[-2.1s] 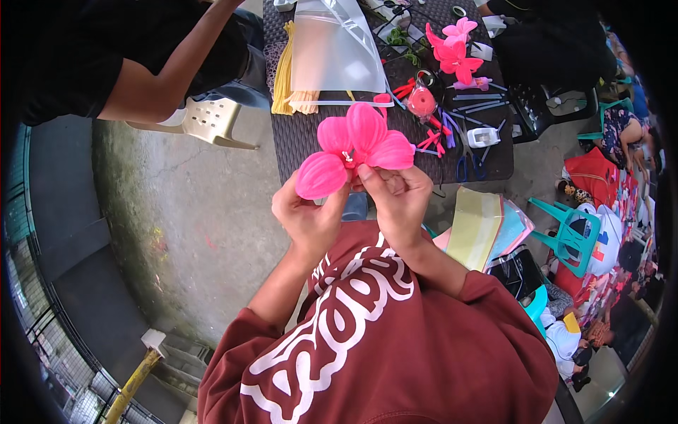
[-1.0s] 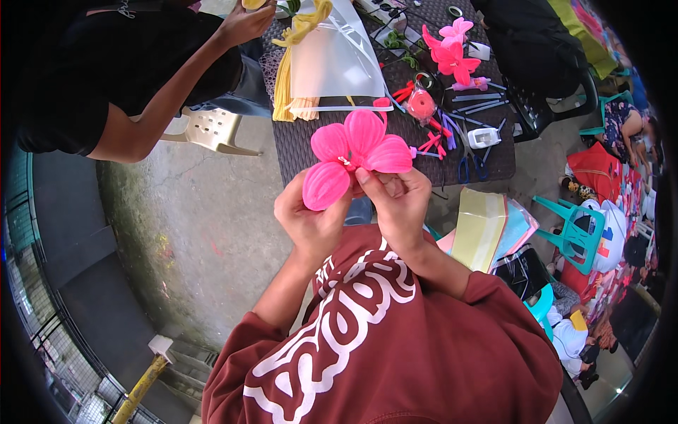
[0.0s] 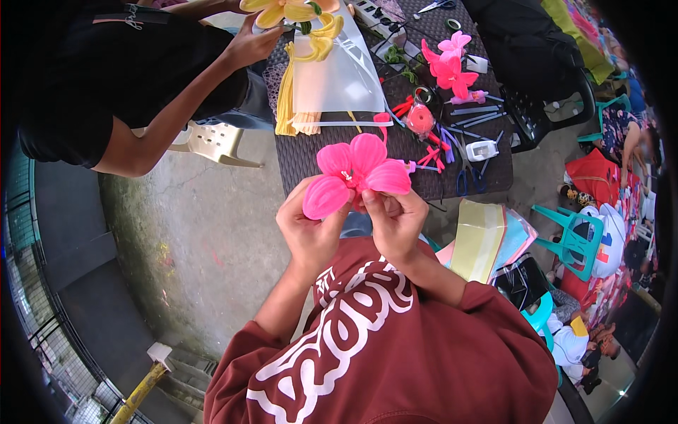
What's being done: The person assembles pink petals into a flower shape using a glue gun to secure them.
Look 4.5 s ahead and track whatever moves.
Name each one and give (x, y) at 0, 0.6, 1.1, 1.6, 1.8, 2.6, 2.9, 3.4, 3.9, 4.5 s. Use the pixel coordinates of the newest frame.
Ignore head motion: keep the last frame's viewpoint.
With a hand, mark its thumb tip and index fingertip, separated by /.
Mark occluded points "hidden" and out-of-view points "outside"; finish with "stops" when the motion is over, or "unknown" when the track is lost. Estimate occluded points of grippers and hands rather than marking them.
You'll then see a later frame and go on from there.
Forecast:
pink two-petal piece with white stamens: (332, 178) (315, 172) (292, 173) (299, 175) (302, 176) (305, 176) (305, 177) (307, 173) (300, 171) (297, 176)
pink two-petal piece: (377, 166) (386, 163) (342, 162) (355, 164) (360, 167) (357, 167) (354, 168) (356, 170) (354, 171) (342, 154)
left hand: (346, 195)/(340, 187) (331, 186)/(326, 175) (301, 179)/(297, 172) (307, 181)/(304, 175) (310, 182)/(308, 175) (312, 182)/(310, 175) (313, 183)/(311, 176) (315, 179)/(313, 173) (307, 177)/(306, 172) (304, 182)/(302, 177)
right hand: (362, 195)/(365, 185) (374, 181)/(375, 173) (339, 172)/(341, 170) (347, 179)/(355, 170) (349, 184)/(363, 167) (345, 188)/(350, 170) (348, 184)/(358, 168) (346, 193)/(353, 191) (351, 195)/(362, 198) (337, 185)/(338, 187)

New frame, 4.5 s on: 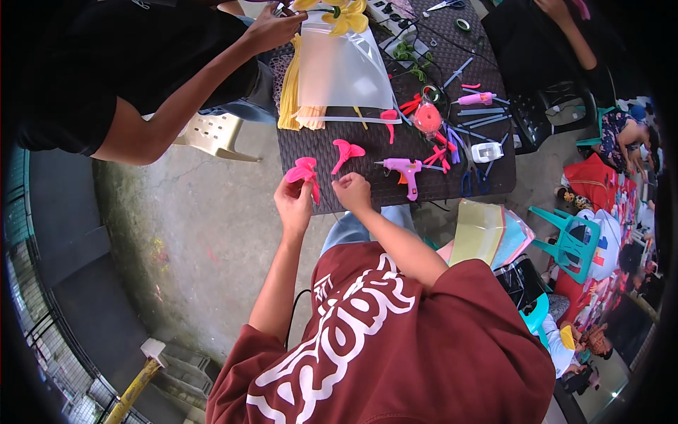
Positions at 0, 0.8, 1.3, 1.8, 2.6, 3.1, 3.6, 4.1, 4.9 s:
pink two-petal piece with white stamens: (303, 172) (319, 164) (325, 171) (324, 183) (316, 175) stops
single pink petal: (389, 118) (389, 118) (389, 118) (389, 118) (389, 118) (389, 118) (389, 118) (389, 118) (334, 138)
left hand: (310, 178)/(308, 173) (322, 174)/(323, 170) (324, 181)/(329, 181) (330, 194)/(332, 191) (319, 186)/(313, 187) (367, 196)/(366, 192) (374, 165)/(369, 171) (391, 147)/(386, 151) (345, 154)/(342, 152)
right hand: (341, 182)/(342, 183) (420, 227)/(425, 226) (370, 193)/(372, 186) (334, 199)/(335, 197) (362, 200)/(365, 199) (376, 194)/(368, 197) (414, 190)/(417, 189) (405, 186)/(413, 180) (361, 179)/(369, 180)

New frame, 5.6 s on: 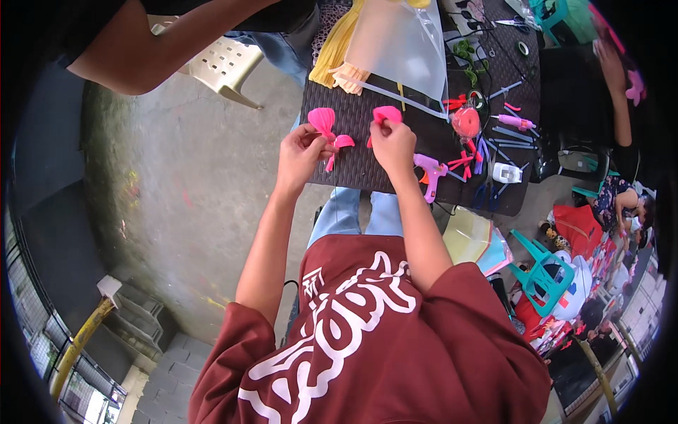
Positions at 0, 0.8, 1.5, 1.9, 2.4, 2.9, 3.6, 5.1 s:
pink two-petal piece: (386, 117) (466, 147) (488, 176) (491, 188) (463, 175) (428, 158) (419, 159) (425, 176)
single pink petal: (322, 120) (418, 129) (455, 145) (465, 150) (428, 153) (390, 151) (383, 149) (391, 165)
left hand: (325, 135)/(327, 132) (425, 155)/(417, 159) (460, 178)/(452, 175) (465, 190)/(459, 179) (435, 185)/(433, 179) (402, 177)/(399, 173) (395, 172)/(390, 170) (395, 179)/(392, 181)
right hand: (375, 125)/(379, 129) (440, 168)/(442, 160) (460, 195)/(463, 188) (458, 198)/(468, 183) (439, 193)/(438, 182) (414, 178)/(410, 172) (403, 180)/(399, 173) (410, 188)/(408, 185)

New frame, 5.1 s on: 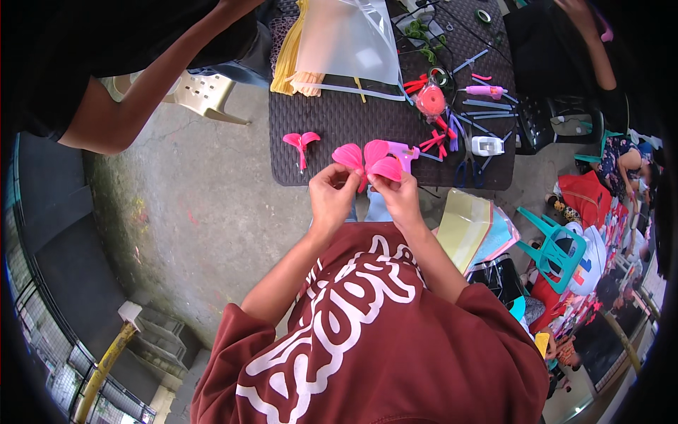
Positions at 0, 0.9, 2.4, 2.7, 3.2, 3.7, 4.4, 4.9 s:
pink two-petal piece with white stamens: (301, 143) (301, 143) (320, 141) (339, 136) (352, 147) (368, 155) (386, 163) (405, 173)
pink two-petal piece: (381, 161) (351, 126) (372, 110) stops
single pink petal: (349, 157) (286, 153) (291, 142) (305, 134) (320, 129) (334, 132) (340, 159) (355, 177)
left hand: (357, 170)/(355, 172) (295, 159)/(291, 161) (304, 154)/(304, 153) (317, 152)/(317, 153) (330, 155)/(330, 154) (342, 160)/(344, 156) (361, 180)/(364, 169) (377, 199)/(380, 190)
right hand: (373, 176)/(372, 173) (352, 136)/(350, 146) (318, 159)/(319, 152) (331, 159)/(336, 151) (345, 170)/(351, 150) (361, 175)/(363, 155) (378, 186)/(376, 173) (395, 198)/(393, 183)

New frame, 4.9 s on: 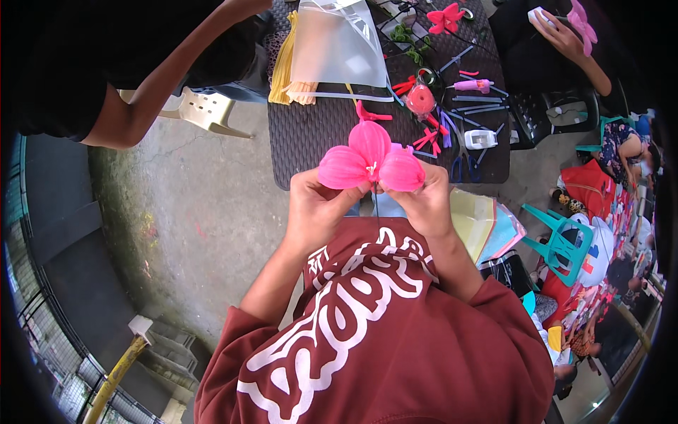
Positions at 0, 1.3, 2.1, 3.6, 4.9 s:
pink two-petal piece with white stamens: (385, 157) (320, 137) stops
single pink petal: (343, 167) (288, 154) (327, 161) (384, 143) (383, 138)
pink-purple hot glue gun: (396, 152) (396, 152) (395, 155) (448, 182) (447, 185)
left hand: (365, 186)/(367, 178) (297, 161)/(299, 162) (335, 172)/(338, 171) (391, 162)/(394, 158) (385, 154)/(385, 155)
right hand: (382, 184)/(379, 171) (321, 149)/(321, 147) (393, 162)/(407, 161) (430, 191)/(430, 190) (428, 194)/(428, 188)

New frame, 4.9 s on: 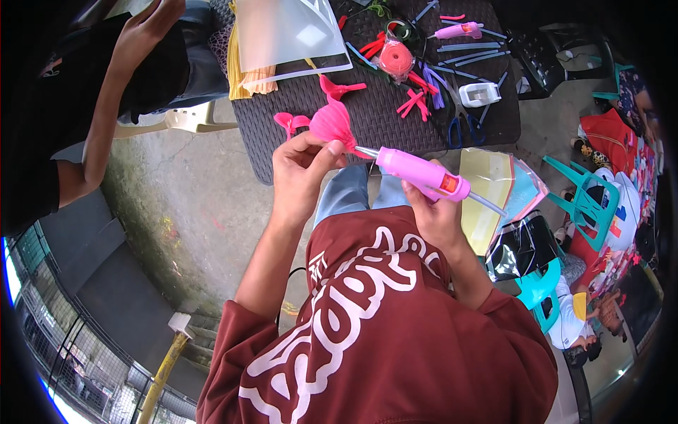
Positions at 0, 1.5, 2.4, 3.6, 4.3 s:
single pink petal: (333, 125) (337, 135) (325, 128) (305, 124) (291, 136)
pink-purple hot glue gun: (422, 174) hidden (413, 178) (409, 171) (374, 129)
left hand: (338, 144)/(340, 145) (334, 155)/(338, 154) (323, 150)/(326, 145) (305, 142)/(309, 143) (289, 155)/(291, 161)

